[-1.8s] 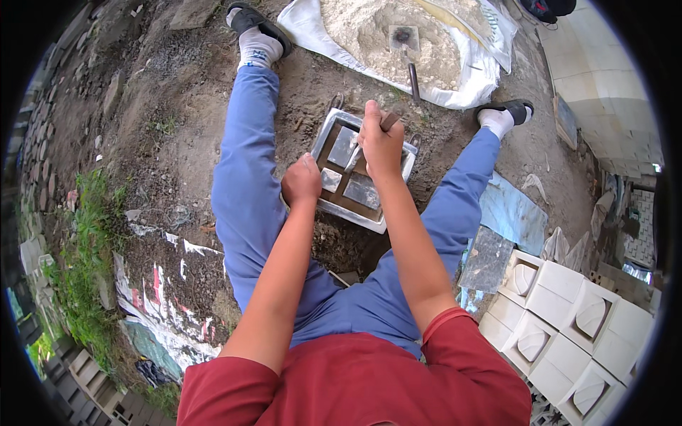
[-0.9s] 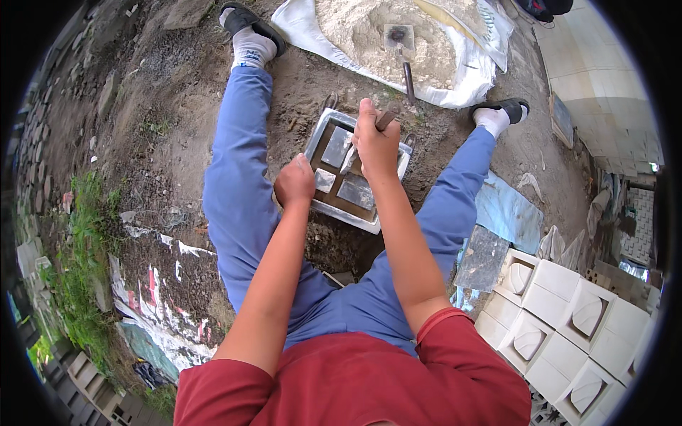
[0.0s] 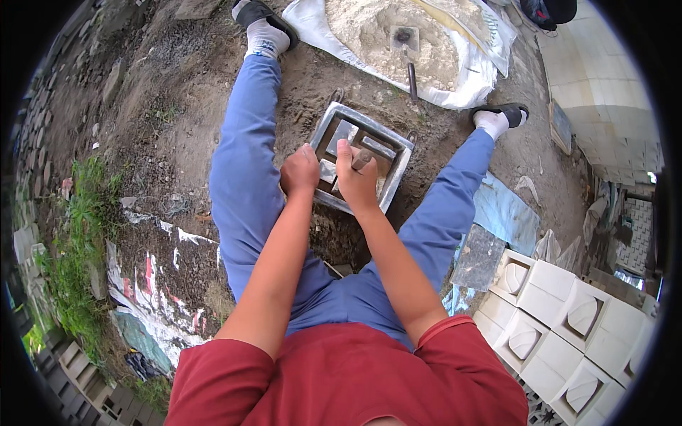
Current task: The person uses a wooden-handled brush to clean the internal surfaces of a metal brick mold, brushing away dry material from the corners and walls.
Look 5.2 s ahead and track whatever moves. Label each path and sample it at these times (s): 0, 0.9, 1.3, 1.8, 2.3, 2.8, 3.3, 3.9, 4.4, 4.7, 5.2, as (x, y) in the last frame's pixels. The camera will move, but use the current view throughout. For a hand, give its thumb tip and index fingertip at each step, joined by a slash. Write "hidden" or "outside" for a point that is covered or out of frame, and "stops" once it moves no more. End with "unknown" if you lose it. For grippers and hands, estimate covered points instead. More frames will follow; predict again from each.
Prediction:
wooden-handled brush: (354, 168) (354, 180) (356, 178) (413, 188) (563, 268) (536, 211) (512, 164) (519, 167) (473, 127) (449, 129) (415, 97)
left hand: (307, 146)/(307, 157) (306, 141)/(309, 151) (297, 135)/(301, 145) (314, 127)/(324, 117) (384, 167)/(371, 146) (367, 165)/(349, 147) (361, 164)/(340, 149) (378, 160)/(351, 144) (387, 166)/(363, 148) (368, 164)/(357, 163) (335, 128)/(317, 126)
right hand: (346, 139)/(346, 168) (346, 154)/(348, 183) (348, 156)/(346, 180) (437, 148)/(421, 186) (626, 240)/(589, 269) (531, 181)/(527, 215) (504, 130)/(500, 160) (527, 108)/(527, 148) (468, 60)/(491, 104) (452, 83)/(467, 123) (438, 86)/(416, 109)

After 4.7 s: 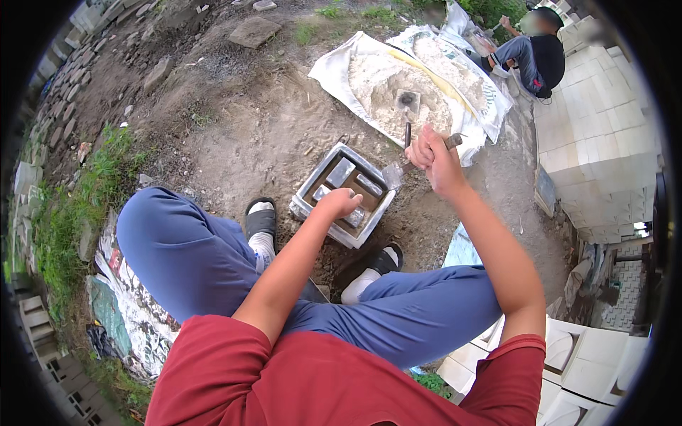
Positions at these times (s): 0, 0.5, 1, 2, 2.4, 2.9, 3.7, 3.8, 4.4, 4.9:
wooden-handled brush: (420, 159) (400, 136) (374, 135) (365, 138) (359, 142) (365, 142) (360, 136) (357, 133) (365, 137) (362, 138)
left hand: (361, 197)/(351, 198) (339, 165)/(325, 161) (330, 171)/(319, 171) (332, 168)/(325, 170) stops
right hand: (424, 125)/(434, 155) (415, 127)/(401, 148) (403, 123)/(381, 147) (390, 128)/(373, 149) (383, 132)/(368, 150) (388, 134)/(373, 153) (363, 122)/(364, 138) (356, 121)/(358, 136) (365, 124)/(369, 140) (367, 127)/(373, 142)

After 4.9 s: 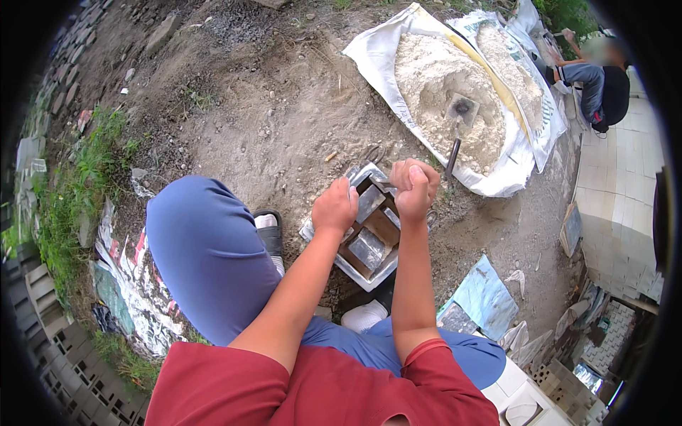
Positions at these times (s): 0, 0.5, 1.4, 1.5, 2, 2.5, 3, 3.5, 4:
wooden-handled brush: (401, 183) (404, 192) (410, 193) (404, 189) (403, 194) (399, 188) (408, 202) (420, 218) (417, 205)
right hand: (411, 171)/(413, 190) (409, 183)/(410, 200) (411, 184)/(404, 197) (406, 173)/(399, 190) (398, 178)/(398, 191) (392, 176)/(398, 193) (404, 184)/(404, 200) (412, 202)/(412, 219) (414, 184)/(410, 201)

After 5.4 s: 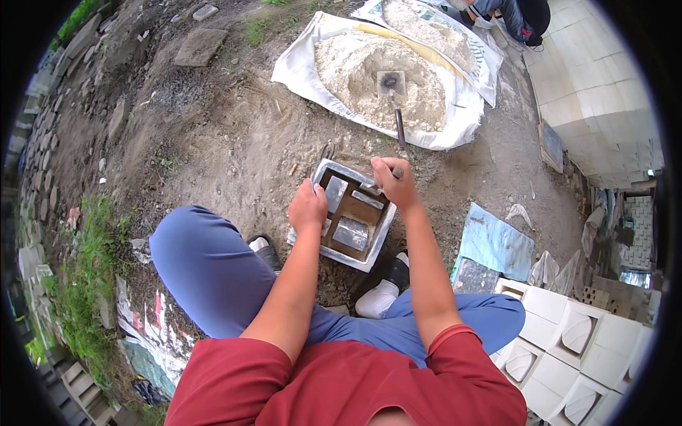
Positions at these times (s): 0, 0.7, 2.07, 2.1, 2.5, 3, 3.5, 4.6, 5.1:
wooden-handled brush: (384, 180) (398, 191) (400, 197) (400, 194) (398, 187) (393, 190) (393, 190) (365, 172) (355, 173)
left hand: (317, 186)/(311, 188) (321, 185)/(314, 189) (348, 193)/(348, 167) (350, 193)/(350, 167) (347, 192)/(348, 165) (343, 190)/(336, 162) (327, 181)/(308, 161) (328, 183)/(314, 172) (327, 191)/(316, 174)
right hand: (377, 162)/(384, 182) (386, 171)/(392, 190) (393, 172)/(394, 192) (394, 173)/(396, 193) (392, 169)/(395, 190) (385, 172)/(390, 191) (386, 172)/(391, 192) (358, 156)/(362, 174) (346, 158)/(348, 175)

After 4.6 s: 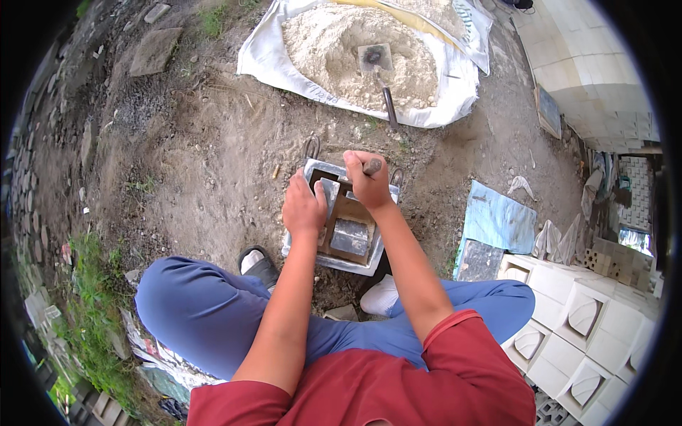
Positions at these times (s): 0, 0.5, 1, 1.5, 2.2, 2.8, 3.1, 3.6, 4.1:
wooden-handled brush: (359, 173) (348, 174) (347, 171) (365, 174) (394, 186) (404, 192) (394, 193) (394, 189) (372, 178)
right hand: (349, 155)/(355, 175) (335, 159)/(339, 177) (332, 155)/(340, 175) (353, 150)/(359, 174) (387, 163)/(388, 189) (401, 172)/(398, 195) (389, 175)/(391, 195) (387, 169)/(388, 190) (360, 155)/(362, 178)

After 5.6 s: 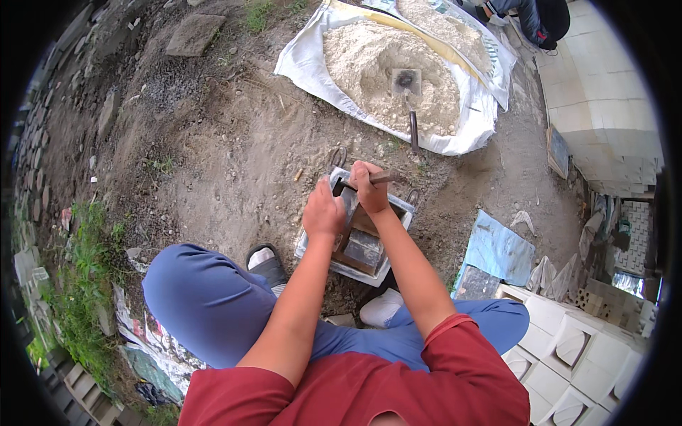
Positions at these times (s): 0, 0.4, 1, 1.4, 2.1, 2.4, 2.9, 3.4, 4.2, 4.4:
wooden-handled brush: (369, 180) (372, 177) (372, 180) (388, 185) (371, 185) (371, 182) (377, 186) (386, 186) (375, 190) (406, 190)
left hand: (337, 197)/(325, 178) (319, 195)/(313, 178) (322, 199)/(318, 202) (325, 198)/(320, 196) (324, 195)/(320, 197) (321, 195)/(316, 195) (324, 197)/(317, 194) (320, 195)/(313, 194) (320, 194)/(316, 196) (324, 196)/(318, 199)
right hand: (356, 162)/(358, 182) (364, 155)/(364, 177) (375, 162)/(379, 185) (394, 167)/(397, 189) (369, 166)/(371, 185) (364, 167)/(369, 185) (372, 170)/(375, 190) (374, 165)/(380, 186) (367, 173)/(376, 191) (410, 165)/(407, 190)

